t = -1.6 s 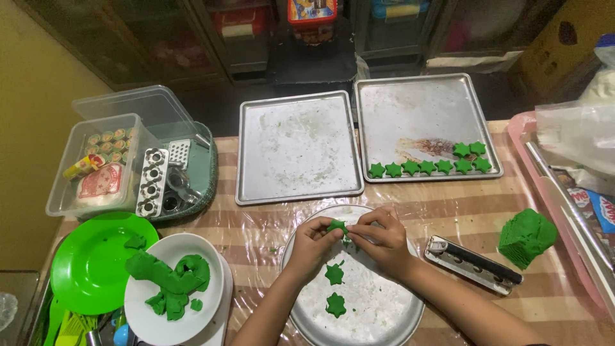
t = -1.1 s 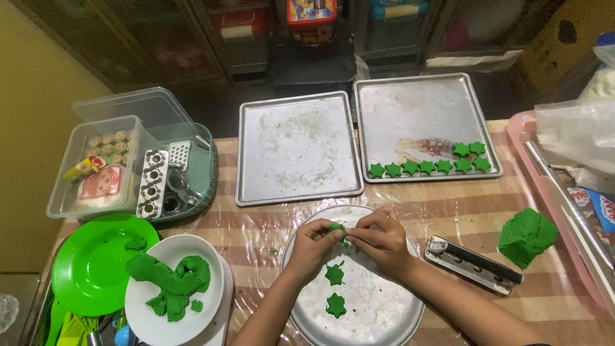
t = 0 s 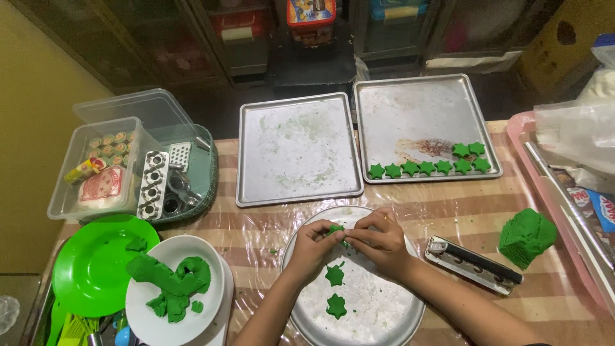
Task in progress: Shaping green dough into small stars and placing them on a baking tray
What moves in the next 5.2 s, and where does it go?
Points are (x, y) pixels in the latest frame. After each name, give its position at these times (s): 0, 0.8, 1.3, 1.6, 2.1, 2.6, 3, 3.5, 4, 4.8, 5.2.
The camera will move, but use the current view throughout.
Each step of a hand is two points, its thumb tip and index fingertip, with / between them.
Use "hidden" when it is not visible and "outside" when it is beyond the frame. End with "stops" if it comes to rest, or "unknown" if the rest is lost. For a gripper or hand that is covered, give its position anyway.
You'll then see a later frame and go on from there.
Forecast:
left hand: (348, 231)/(346, 230) (347, 232)/(346, 230) (342, 234)/(340, 233) (342, 233)/(340, 233) (341, 232)/(339, 231) (342, 233)/(344, 225) (344, 233)/(346, 224) (342, 233)/(345, 230) (344, 234)/(349, 229) (326, 218)/(340, 217) (343, 234)/(347, 231)

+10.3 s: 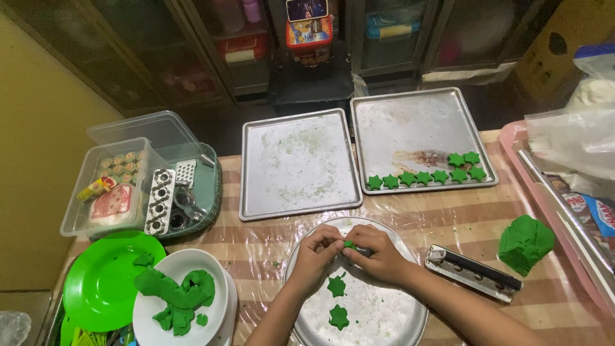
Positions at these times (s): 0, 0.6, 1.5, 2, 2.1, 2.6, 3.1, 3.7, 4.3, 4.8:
green dough star: (350, 245) (350, 245) (346, 247) (390, 211) (411, 185) (435, 159) (438, 159) stops
right hand: (344, 250)/(347, 256) (344, 249)/(344, 251) (343, 250)/(342, 249) (389, 216)/(384, 208) (409, 193)/(409, 185) (434, 150)/(434, 149) (445, 156)/(440, 154) (431, 165)/(434, 157) stops

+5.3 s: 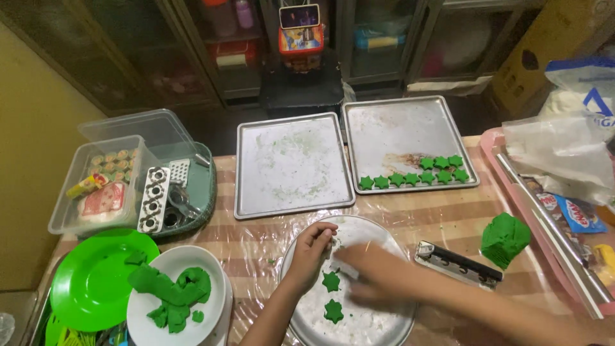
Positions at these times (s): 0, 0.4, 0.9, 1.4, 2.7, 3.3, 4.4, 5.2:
green dough star: (331, 282) (337, 283) (346, 285) (335, 231) (333, 230) (326, 229) (331, 232) (332, 233)
green dough star: (333, 310) (333, 310) (347, 302) stops
left hand: (330, 231)/(336, 229) (332, 234)/(338, 234) (331, 235)/(337, 233) (336, 236)/(339, 229) (336, 239)/(333, 228) (325, 232)/(323, 218) (330, 234)/(330, 223) (330, 233)/(333, 225)
right hand: (351, 293)/(333, 260) (328, 324)/(321, 314) (346, 290)/(334, 286) (340, 238)/(341, 229) (343, 232)/(341, 225) (348, 229)/(344, 226) (345, 228)/(339, 232) (342, 233)/(342, 236)

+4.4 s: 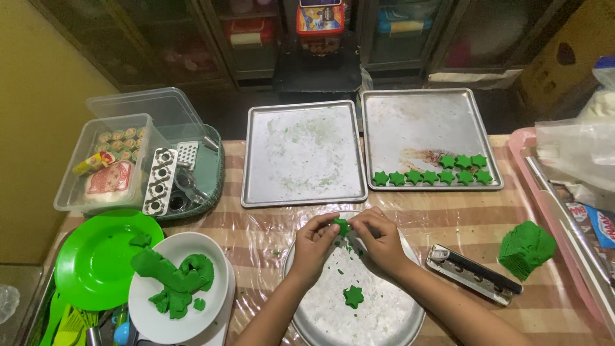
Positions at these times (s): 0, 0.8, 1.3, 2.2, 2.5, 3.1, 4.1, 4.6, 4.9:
left hand: (338, 227)/(339, 216) (339, 227)/(342, 218) (337, 226)/(341, 216) (334, 225)/(334, 218) (334, 225)/(333, 218) (335, 225)/(334, 219) (344, 230)/(346, 220) (337, 229)/(338, 233) (338, 230)/(339, 235)
right hand: (355, 223)/(348, 226) (352, 228)/(351, 231) (360, 220)/(353, 230) (348, 232)/(345, 224) (348, 231)/(349, 228) (349, 231)/(345, 222) (349, 234)/(347, 230) stops

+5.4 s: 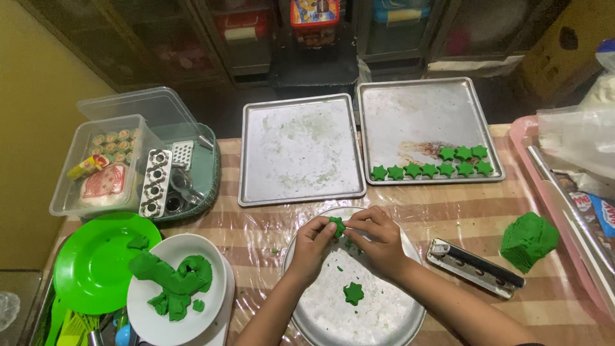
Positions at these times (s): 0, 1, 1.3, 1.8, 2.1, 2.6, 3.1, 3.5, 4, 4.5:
left hand: (334, 225)/(336, 231) (342, 230)/(345, 223) (339, 227)/(341, 219) (340, 228)/(343, 223) (338, 227)/(340, 220) (341, 228)/(343, 223) (339, 227)/(342, 220) (335, 224)/(337, 222) stops
right hand: (346, 230)/(344, 224) (352, 224)/(351, 228) (359, 217)/(350, 224) (354, 220)/(352, 224) (353, 223)/(345, 220) (350, 225)/(349, 230) (356, 220)/(354, 231) (345, 229)/(342, 221) (346, 229)/(343, 222) (346, 229)/(346, 225)

